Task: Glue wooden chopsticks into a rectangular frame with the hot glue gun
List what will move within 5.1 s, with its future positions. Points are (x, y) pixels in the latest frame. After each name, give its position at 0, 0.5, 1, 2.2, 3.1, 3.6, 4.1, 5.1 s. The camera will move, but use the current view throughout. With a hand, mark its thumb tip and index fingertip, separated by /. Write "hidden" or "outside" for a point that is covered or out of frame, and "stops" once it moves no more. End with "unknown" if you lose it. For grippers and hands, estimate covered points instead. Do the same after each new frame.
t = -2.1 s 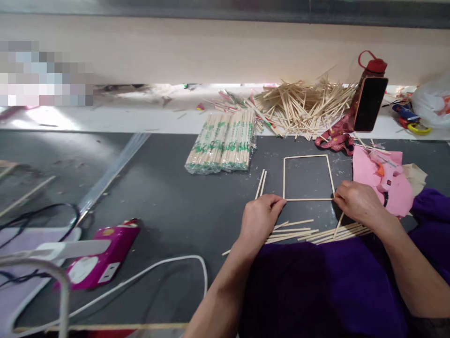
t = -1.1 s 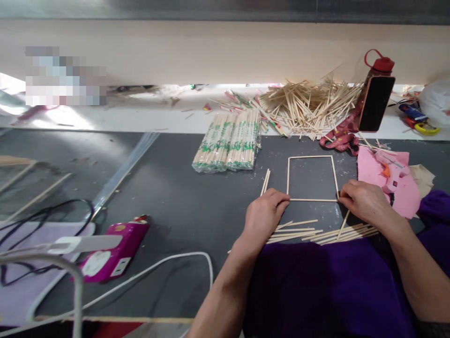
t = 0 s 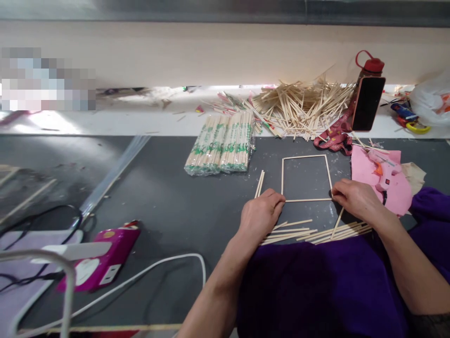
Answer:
left hand: (281, 201)/(285, 203) (281, 203)/(284, 205) (275, 200)/(282, 199) (281, 200)/(283, 202) (282, 204)/(284, 205) (281, 202)/(282, 205) (274, 187)/(276, 190) (334, 162)/(337, 156)
right hand: (336, 195)/(335, 197) (336, 195)/(334, 197) (337, 194)/(335, 198) (332, 196)/(331, 202) (333, 173)/(329, 167) (320, 170)/(319, 173) (344, 163)/(337, 161) (337, 157)/(337, 159)

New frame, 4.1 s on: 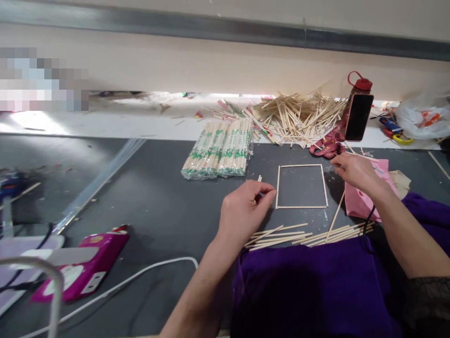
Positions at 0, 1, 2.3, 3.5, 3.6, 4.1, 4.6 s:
left hand: (273, 191)/(274, 194) (328, 168)/(332, 163) (275, 137)/(277, 145) unknown
right hand: (337, 169)/(331, 167) (331, 163)/(331, 166) (288, 181)/(275, 171) (299, 168)/(299, 168) (300, 168)/(300, 167) (290, 168)/(290, 167) (295, 166)/(295, 167)

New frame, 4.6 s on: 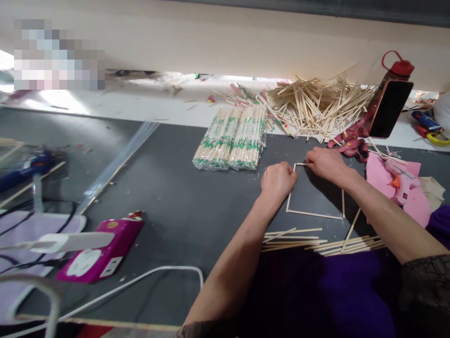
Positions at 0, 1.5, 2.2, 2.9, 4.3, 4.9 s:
pink hot glue gun: (401, 181) (413, 178) (361, 170) (328, 165) (328, 166) (407, 173)
right hand: (311, 162)/(310, 163) (408, 188)/(410, 191) (360, 188)/(351, 172) (325, 174)/(323, 173) (326, 176)/(327, 178) (405, 180)/(403, 183)

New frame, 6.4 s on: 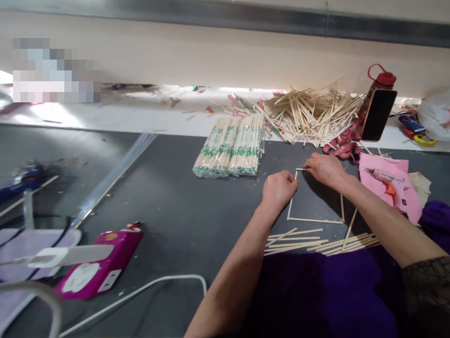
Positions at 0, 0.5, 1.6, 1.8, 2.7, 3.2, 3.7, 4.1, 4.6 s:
left hand: (292, 182)/(292, 183) (292, 181)/(292, 183) (291, 180)/(291, 181) (291, 179)/(291, 181) (297, 173)/(299, 164) stops
right hand: (309, 168)/(307, 169) (308, 168)/(306, 171) (310, 170)/(306, 172) (310, 170)/(306, 172) (348, 172)/(344, 174) (344, 177)/(342, 180) (347, 172)/(344, 173) (366, 158)/(364, 160) (403, 153)/(403, 157)

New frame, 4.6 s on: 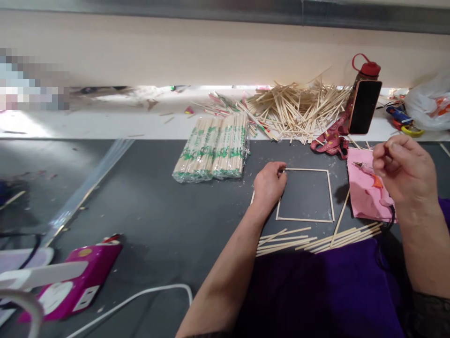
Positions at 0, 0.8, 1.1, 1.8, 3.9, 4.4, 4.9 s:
left hand: (282, 174)/(285, 165) (372, 269)/(384, 226) (336, 217)/(319, 247) (301, 195)/(299, 221) (256, 229)/(256, 215) (293, 204)/(296, 209) (305, 217)/(306, 210)
right hand: (385, 147)/(386, 151) (374, 248)/(379, 262) (420, 184)/(428, 184) (334, 172)/(331, 175) (299, 199)/(299, 200) (304, 190)/(302, 192) (342, 187)/(339, 187)

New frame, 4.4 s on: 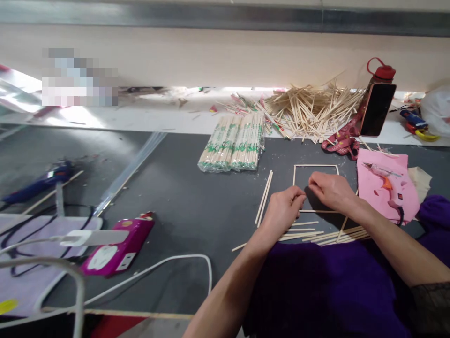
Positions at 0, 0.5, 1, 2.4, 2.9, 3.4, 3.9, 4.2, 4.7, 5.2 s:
left hand: (302, 198)/(304, 203) (312, 211)/(314, 205) (328, 212)/(322, 213) (330, 212)/(325, 216) (288, 215)/(289, 211) (293, 213)/(293, 212) (295, 212)/(294, 215) (288, 214)/(292, 209) (289, 213)/(289, 214) (289, 211)/(290, 215)
right hand: (313, 185)/(311, 187) (351, 185)/(347, 186) (351, 208)/(349, 210) (348, 209)/(345, 213) (344, 209)/(346, 212) (345, 209)/(346, 211) (346, 208)/(346, 211) (345, 209)/(347, 212) (345, 210)/(348, 213) (346, 206)/(347, 211)

